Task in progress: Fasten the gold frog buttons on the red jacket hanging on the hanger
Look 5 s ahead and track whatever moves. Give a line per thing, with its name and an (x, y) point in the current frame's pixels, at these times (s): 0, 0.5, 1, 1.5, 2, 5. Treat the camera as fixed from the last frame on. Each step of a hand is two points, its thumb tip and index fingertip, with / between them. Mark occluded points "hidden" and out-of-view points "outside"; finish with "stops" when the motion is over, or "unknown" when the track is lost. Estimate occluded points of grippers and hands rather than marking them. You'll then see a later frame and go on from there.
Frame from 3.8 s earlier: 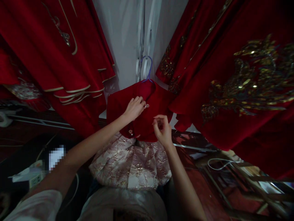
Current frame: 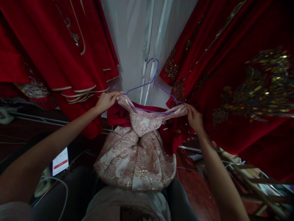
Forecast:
red jacket with gold frog buttons: (148, 110) (148, 110) (148, 110) (148, 110) (148, 110) (120, 117)
left hand: (118, 95)/(120, 93) (139, 112)/(140, 113) (143, 118)/(143, 119) (142, 119)/(141, 120) (141, 119)/(141, 120) (125, 107)/(123, 102)
right hand: (188, 108)/(185, 105) (173, 120)/(170, 119) (192, 114)/(189, 114) (192, 113)/(190, 112) (190, 112)/(188, 111) (174, 103)/(171, 99)

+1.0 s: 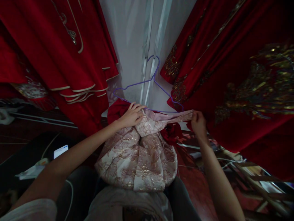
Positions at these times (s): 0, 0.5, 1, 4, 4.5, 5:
red jacket with gold frog buttons: (118, 112) (118, 112) (118, 112) (120, 117) (120, 111) (124, 108)
left hand: (143, 117)/(144, 118) (142, 119)/(142, 120) (142, 118)/(142, 120) (125, 106)/(123, 102) (119, 83)/(120, 85) (132, 91)/(131, 93)
right hand: (194, 113)/(191, 112) (193, 112)/(191, 111) (191, 110)/(189, 110) (175, 102)/(172, 98) (177, 105)/(174, 99) unknown

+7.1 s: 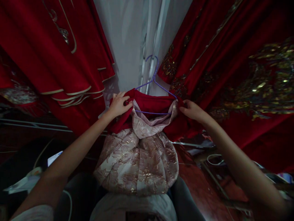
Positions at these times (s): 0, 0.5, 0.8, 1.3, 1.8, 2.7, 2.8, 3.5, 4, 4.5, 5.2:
red jacket with gold frog buttons: (146, 106) (146, 103) (145, 102) (144, 108) (145, 109) (144, 110) (145, 111) (145, 109) (145, 111) (146, 114) (145, 113)
left hand: (131, 103)/(130, 103) (134, 104)/(133, 103) (132, 101)/(131, 101) (152, 102)/(151, 103) (147, 112)/(145, 109) (146, 111)/(149, 109) (147, 111)/(149, 110) (150, 112)/(150, 113) (146, 114)/(149, 113) (141, 119)/(142, 120) (133, 121)/(129, 116)
right hand: (179, 108)/(180, 106) (169, 98)/(167, 95) (157, 103)/(158, 104) (153, 105)/(155, 109) (151, 113)/(154, 108) (153, 109)/(154, 107) (153, 109)/(154, 107) (152, 111)/(152, 105) (157, 123)/(159, 113) (157, 126)/(156, 123) (144, 131)/(143, 127)

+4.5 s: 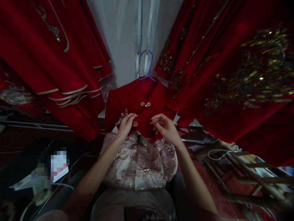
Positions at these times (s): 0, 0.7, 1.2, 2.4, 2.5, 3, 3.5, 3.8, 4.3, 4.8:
left hand: (137, 116)/(138, 117) (131, 118)/(126, 113) (128, 114)/(127, 112) (126, 133)/(131, 127) (126, 132)/(132, 127) (128, 129)/(129, 127) (130, 130)/(130, 129) stops
right hand: (152, 122)/(152, 119) (140, 127)/(140, 124) (132, 113)/(131, 111) (141, 132)/(139, 130) (142, 132)/(140, 128) (138, 132)/(139, 131) (133, 129)/(135, 129) (134, 129)/(135, 129) (135, 130)/(135, 128) (136, 131)/(136, 129)

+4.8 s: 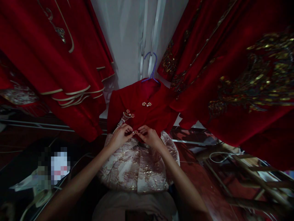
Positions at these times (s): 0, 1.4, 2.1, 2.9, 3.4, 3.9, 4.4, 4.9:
red jacket with gold frog buttons: (142, 110) (144, 112) (147, 113) (145, 101) (147, 97) (119, 123) stops
pink and gold brocade dress: (139, 162) (139, 162) (139, 162) (139, 162) (139, 162) (142, 151) (140, 150) (141, 153)
left hand: (133, 133)/(133, 131) (138, 112)/(139, 117) (149, 108)/(150, 108) (131, 103)/(129, 106) (127, 90)/(123, 91) (126, 92)/(125, 96) (113, 104)/(112, 110) (143, 114)/(143, 116)
right hand: (139, 133)/(139, 131) (145, 142)/(145, 139) (149, 141)/(147, 139) (153, 101)/(164, 100) (169, 93)/(171, 99) (182, 97)/(179, 97) (184, 110)/(183, 110) (177, 105)/(174, 105)

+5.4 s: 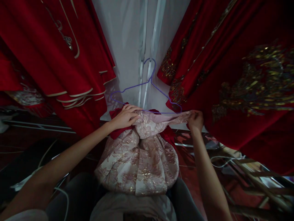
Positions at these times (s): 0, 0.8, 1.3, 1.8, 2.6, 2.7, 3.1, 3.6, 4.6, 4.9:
red jacket with gold frog buttons: (119, 125) (119, 125) (119, 125) (119, 125) (119, 125) (119, 125) (119, 123) (117, 112) (131, 107) (139, 106)
left hand: (139, 118)/(140, 120) (125, 105)/(127, 106) (109, 101)/(111, 103) (119, 93)/(120, 98) (128, 92)/(130, 96) (124, 90)/(127, 95) (119, 111)/(117, 109) (115, 86)/(114, 90) (136, 96)/(136, 98) (136, 96)/(136, 97)
right hand: (193, 112)/(192, 112) (175, 95)/(173, 95) (174, 95)/(173, 96) (173, 95)/(174, 96) (172, 95)/(173, 97) (172, 95)/(173, 97) (172, 95)/(173, 98) (172, 95)/(174, 99) (148, 105)/(150, 107) (151, 101)/(153, 97)

